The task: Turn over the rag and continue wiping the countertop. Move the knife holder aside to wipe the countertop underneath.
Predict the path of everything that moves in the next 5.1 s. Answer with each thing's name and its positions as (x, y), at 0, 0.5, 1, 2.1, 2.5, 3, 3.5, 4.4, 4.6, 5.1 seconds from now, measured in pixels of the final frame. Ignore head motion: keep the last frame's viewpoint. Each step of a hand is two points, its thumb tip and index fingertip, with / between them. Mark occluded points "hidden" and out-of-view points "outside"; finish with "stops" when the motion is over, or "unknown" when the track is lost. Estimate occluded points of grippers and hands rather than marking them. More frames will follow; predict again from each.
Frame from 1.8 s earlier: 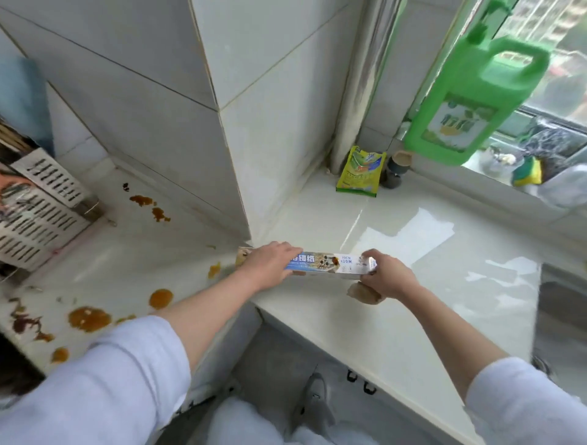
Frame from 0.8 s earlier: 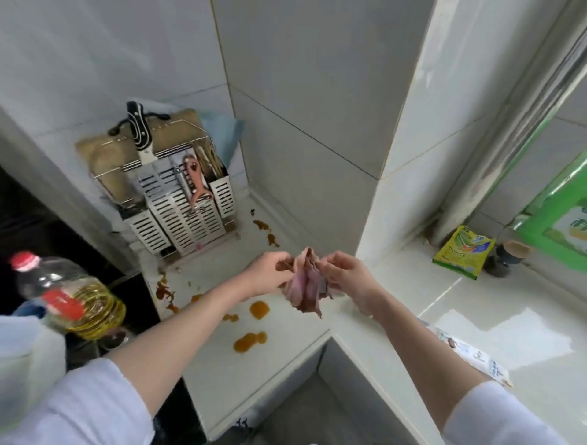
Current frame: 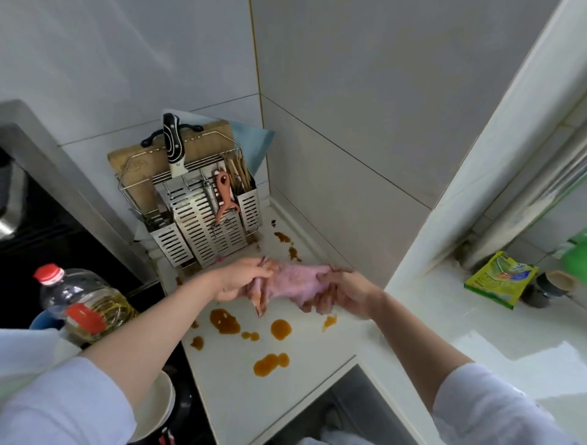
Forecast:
stained pink rag: (292, 284) (275, 271) (293, 270) (267, 288) (267, 285) (283, 287) (311, 249) (284, 266) stops
metal knife holder with utensils and cutting boards: (197, 204) (197, 204) (197, 204) (197, 204) (197, 204) (197, 204) (197, 204) (197, 204) (205, 212) (206, 213)
left hand: (274, 275)/(279, 271) (254, 274)/(256, 273) (269, 279)/(275, 266) (283, 279)/(268, 272) (272, 279)/(288, 256) (271, 277)/(277, 257) (262, 268)/(262, 256) (186, 248)/(137, 248) (180, 223)/(125, 210) (186, 227)/(141, 200)
right hand: (319, 283)/(316, 289) (316, 244)/(308, 245) (306, 251)/(307, 250) (311, 269)/(298, 260) (278, 280)/(277, 281) (287, 284)/(279, 284) (310, 248)/(311, 254) (252, 191)/(258, 189) (236, 187)/(246, 181) (232, 188)/(243, 182)

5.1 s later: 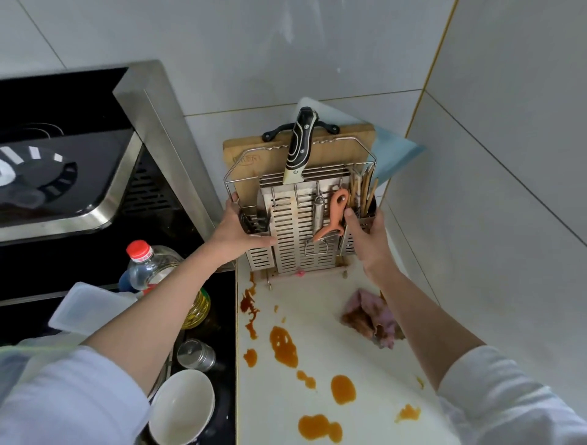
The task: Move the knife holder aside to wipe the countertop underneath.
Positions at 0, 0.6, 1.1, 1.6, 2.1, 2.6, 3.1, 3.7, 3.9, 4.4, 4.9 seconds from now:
stained pink rag: (371, 317) (371, 317) (371, 317) (371, 317) (369, 323) (379, 280) (366, 259) (364, 263) (364, 242) (357, 240) (363, 261)
metal knife holder with utensils and cutting boards: (301, 213) (303, 215) (293, 222) (287, 228) (284, 219) stops
left hand: (279, 241)/(243, 192) (283, 244)/(251, 201) (276, 257)/(240, 218) (274, 264)/(232, 223) (344, 285)/(343, 278) (333, 309)/(335, 287) (329, 310)/(339, 284) stops
right hand: (346, 209)/(360, 202) (351, 208)/(359, 202) (337, 206)/(344, 199) (328, 219)/(338, 201) (366, 302)/(364, 308) (367, 285)/(366, 278) (356, 270)/(351, 251) (366, 274)/(352, 261) (347, 249)/(342, 230) (343, 252)/(337, 236) (356, 270)/(343, 265)

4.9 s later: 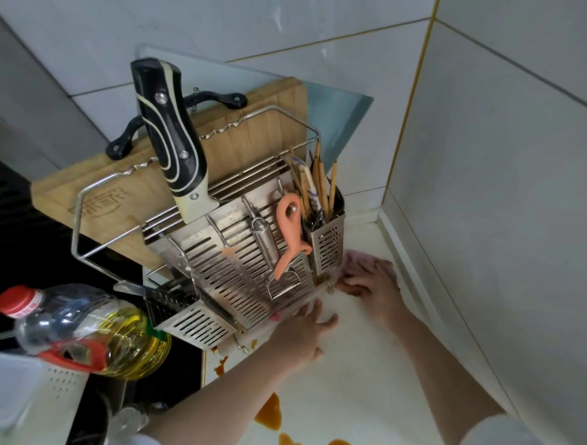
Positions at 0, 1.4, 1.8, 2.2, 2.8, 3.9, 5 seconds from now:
stained pink rag: (365, 273) (369, 273) (369, 271) (368, 260) (368, 246) (354, 334) (417, 384)
left hand: (321, 347)/(339, 310) (336, 353)/(337, 310) (336, 353)/(338, 309) (335, 354)/(338, 309) (335, 354)/(338, 309) (300, 346)/(321, 314) (338, 368)/(347, 328)
right hand: (356, 286)/(340, 279) (372, 290)/(354, 266) (372, 288)/(353, 266) (359, 273)/(341, 255) (367, 262)/(355, 236) (348, 354)/(333, 325) (413, 398)/(425, 372)

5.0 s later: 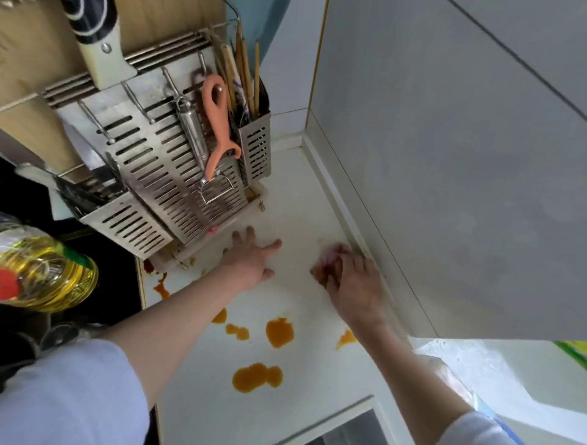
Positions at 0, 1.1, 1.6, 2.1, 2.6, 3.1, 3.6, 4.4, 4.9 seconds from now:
stained pink rag: (334, 263) (340, 326) (366, 350) (308, 345) (265, 393) (294, 331) (328, 310) (257, 348) (292, 284)
left hand: (273, 268)/(279, 237) (277, 273)/(279, 237) (278, 274)/(279, 238) (276, 273)/(278, 237) (276, 273)/(278, 237) (275, 274)/(278, 237) (274, 275)/(277, 237) (191, 338)/(175, 318) (188, 369)/(170, 318)
right hand: (332, 278)/(340, 259) (346, 345)/(332, 332) (366, 369)/(363, 351) (305, 365)/(298, 350) (270, 406)/(261, 400) (301, 342)/(289, 335) (327, 323)/(319, 311) (265, 359)/(255, 355) (293, 299)/(287, 286)

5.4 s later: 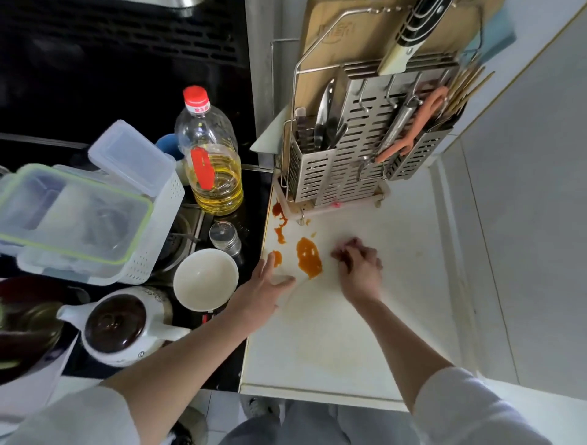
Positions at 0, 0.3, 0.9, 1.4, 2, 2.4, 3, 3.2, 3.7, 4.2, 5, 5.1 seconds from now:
stained pink rag: (350, 252) (335, 238) (319, 287) (320, 281) (303, 327) (352, 382) (306, 254) (327, 257) (328, 246) stops
metal knife holder with utensils and cutting boards: (369, 110) (369, 110) (369, 110) (369, 110) (369, 110) (369, 110) (369, 110) (369, 110) (370, 111) (372, 109) (418, 128) (419, 128)
left hand: (277, 298)/(295, 270) (275, 302)/(282, 269) (313, 289)/(308, 280) (305, 300)/(317, 273) (285, 330)/(291, 319) (342, 367)/(343, 361) (291, 279)/(299, 257) (312, 256)/(303, 245) (318, 196)/(285, 150) (322, 190)/(288, 144) (380, 204)/(340, 159) (380, 204)/(339, 159)
right hand: (346, 265)/(344, 251) (340, 252)/(332, 238) (353, 280)/(347, 269) (365, 289)/(377, 261) (364, 318)/(373, 283) (378, 327)/(379, 288) (359, 320)/(375, 282) (377, 279)/(388, 261) (389, 181)/(433, 168) (391, 161)/(416, 145) (436, 167)/(454, 151) (434, 169)/(454, 151)

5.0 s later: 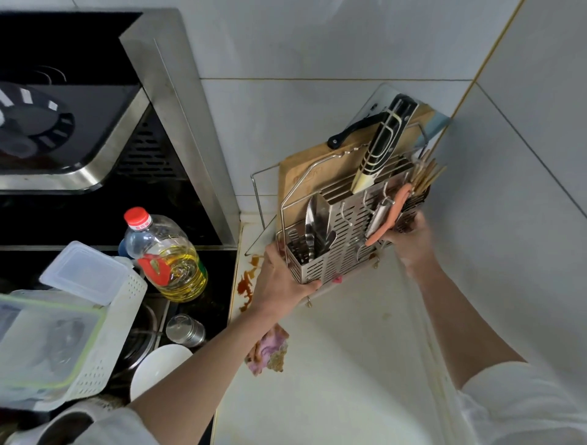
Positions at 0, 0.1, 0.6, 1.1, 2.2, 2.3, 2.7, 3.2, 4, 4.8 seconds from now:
stained pink rag: (268, 349) (268, 349) (261, 346) (243, 284) (233, 295) (233, 295) (233, 295) (242, 291) (254, 254) (249, 235)
metal knife holder with utensils and cutting boards: (347, 209) (348, 209) (347, 205) (347, 205) (345, 210) (347, 210) (371, 245) (386, 253) stops
left hand: (324, 283)/(283, 243) (324, 282)/(282, 243) (272, 326)/(265, 327) (256, 304)/(261, 279) (291, 276)/(278, 253) (291, 276)/(280, 256) (304, 311)/(296, 277) (269, 297)/(270, 289) (269, 269)/(277, 260) (262, 255)/(268, 232)
right hand: (375, 238)/(392, 219) (375, 239)/(392, 219) (334, 310)/(348, 297) (302, 327)/(337, 302) (282, 278)/(338, 259) (279, 276)/(338, 258) (324, 311)/(349, 299) (310, 343)/(357, 340) (296, 368)/(346, 345) (279, 364)/(308, 331)

